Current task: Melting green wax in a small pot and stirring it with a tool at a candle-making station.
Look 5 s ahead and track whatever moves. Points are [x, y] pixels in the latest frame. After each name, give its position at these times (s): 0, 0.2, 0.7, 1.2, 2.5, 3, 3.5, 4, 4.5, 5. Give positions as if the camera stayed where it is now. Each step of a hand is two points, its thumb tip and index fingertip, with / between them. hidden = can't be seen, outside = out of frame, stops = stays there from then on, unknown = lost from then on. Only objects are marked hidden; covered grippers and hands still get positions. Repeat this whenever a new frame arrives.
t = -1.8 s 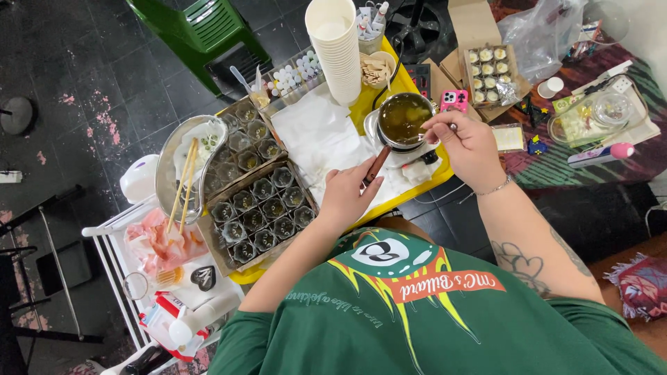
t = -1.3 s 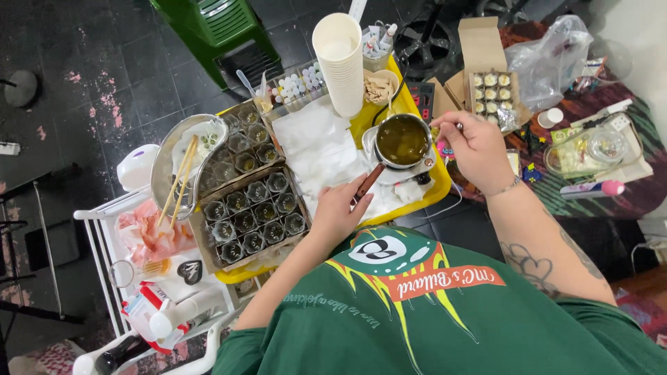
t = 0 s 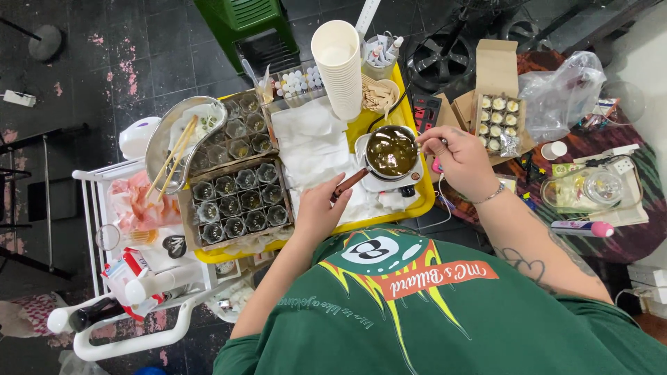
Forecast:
thin metal stirring spoon: [421, 145] [415, 152] [414, 142] [401, 156] [412, 143] [398, 158] [394, 163] [401, 161] [403, 152] [397, 159]
right hand: [430, 142]/[421, 141] [426, 152]/[416, 153] [421, 138]/[414, 137] [408, 153]/[402, 153] [421, 144]/[415, 146] [401, 159]/[399, 155] [402, 163]/[396, 163] [408, 160]/[403, 160] [412, 150]/[407, 151] [405, 156]/[397, 159]

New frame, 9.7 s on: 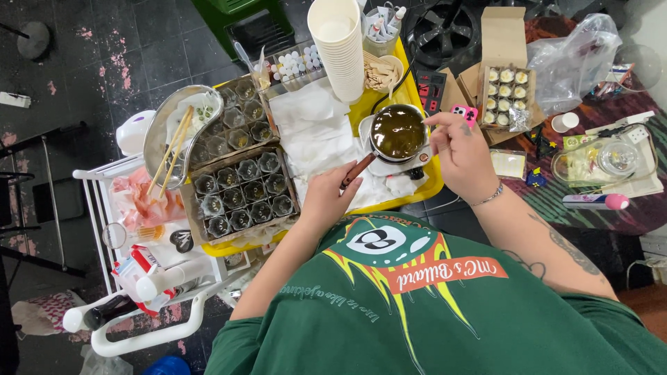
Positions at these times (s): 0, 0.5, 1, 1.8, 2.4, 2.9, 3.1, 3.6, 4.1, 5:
thin metal stirring spoon: [425, 124] [409, 137] [418, 138] [413, 138] [418, 136] [420, 135] [413, 141] [427, 129] [417, 133] [421, 131]
right hand: [439, 134]/[431, 123] [416, 138]/[411, 137] [430, 133]/[419, 138] [423, 133]/[415, 138] [427, 131]/[420, 136] [429, 131]/[425, 134] [422, 137]/[415, 140] [435, 123]/[430, 125] [426, 128]/[420, 129] [430, 130]/[426, 130]

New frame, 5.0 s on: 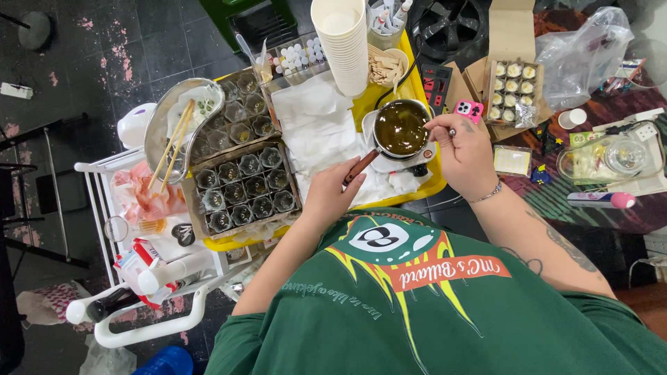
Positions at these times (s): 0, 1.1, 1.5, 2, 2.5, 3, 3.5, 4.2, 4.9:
thin metal stirring spoon: [427, 127] [421, 139] [433, 135] [423, 140] [420, 149] [424, 146] [438, 134] [434, 138] [452, 131]
right hand: [436, 126]/[432, 126] [430, 133]/[423, 136] [444, 132]/[439, 131] [433, 140]/[428, 140] [427, 147]/[421, 148] [432, 144]/[426, 145] [450, 131]/[444, 132] [451, 129]/[443, 130] [473, 113]/[466, 116]

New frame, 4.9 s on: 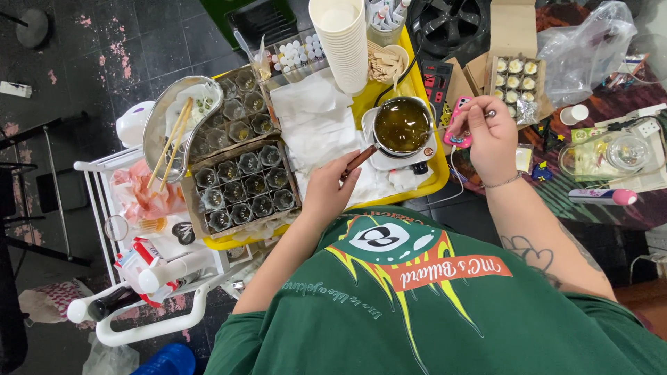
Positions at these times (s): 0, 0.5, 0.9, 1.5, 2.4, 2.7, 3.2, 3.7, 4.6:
thin metal stirring spoon: [452, 126] [453, 128] [450, 132] [456, 122] [453, 127] [451, 127] [442, 129] [434, 123] [431, 135]
right hand: [474, 108]/[466, 111] [471, 109]/[465, 110] [469, 113]/[464, 115] [474, 108]/[468, 109] [473, 112]/[466, 113] [469, 115]/[463, 117] [461, 116]/[455, 117] [451, 114]/[444, 116] [442, 132]/[434, 133]

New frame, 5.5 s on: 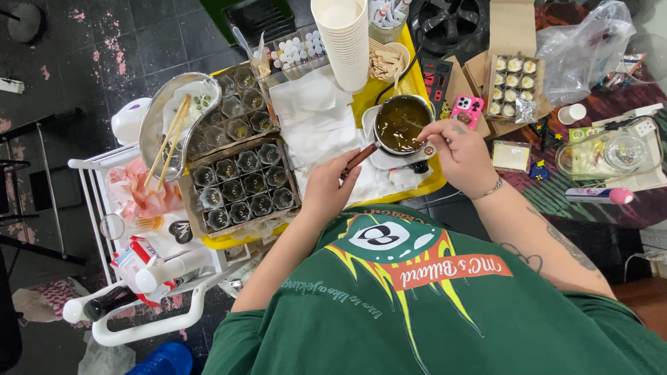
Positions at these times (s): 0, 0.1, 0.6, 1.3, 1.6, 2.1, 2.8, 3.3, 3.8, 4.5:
thin metal stirring spoon: [424, 130] [431, 128] [424, 133] [423, 134] [444, 130] [430, 127] [419, 141] [426, 147] [419, 132] [414, 136]
left hand: [360, 168]/[358, 150] [359, 169]/[358, 150] [360, 169]/[358, 151] [360, 168]/[358, 149] [360, 168]/[359, 149] [360, 169]/[359, 150] [361, 170]/[359, 152] [359, 171]/[358, 153] [352, 175]/[353, 154] [347, 179]/[350, 157]
right hand: [431, 136]/[427, 138] [440, 128]/[435, 130] [435, 130]/[431, 132] [432, 136]/[427, 139] [456, 127]/[456, 127] [440, 129]/[436, 129] [428, 141]/[423, 136] [436, 142]/[428, 142] [428, 133]/[425, 133] [423, 144]/[419, 139]

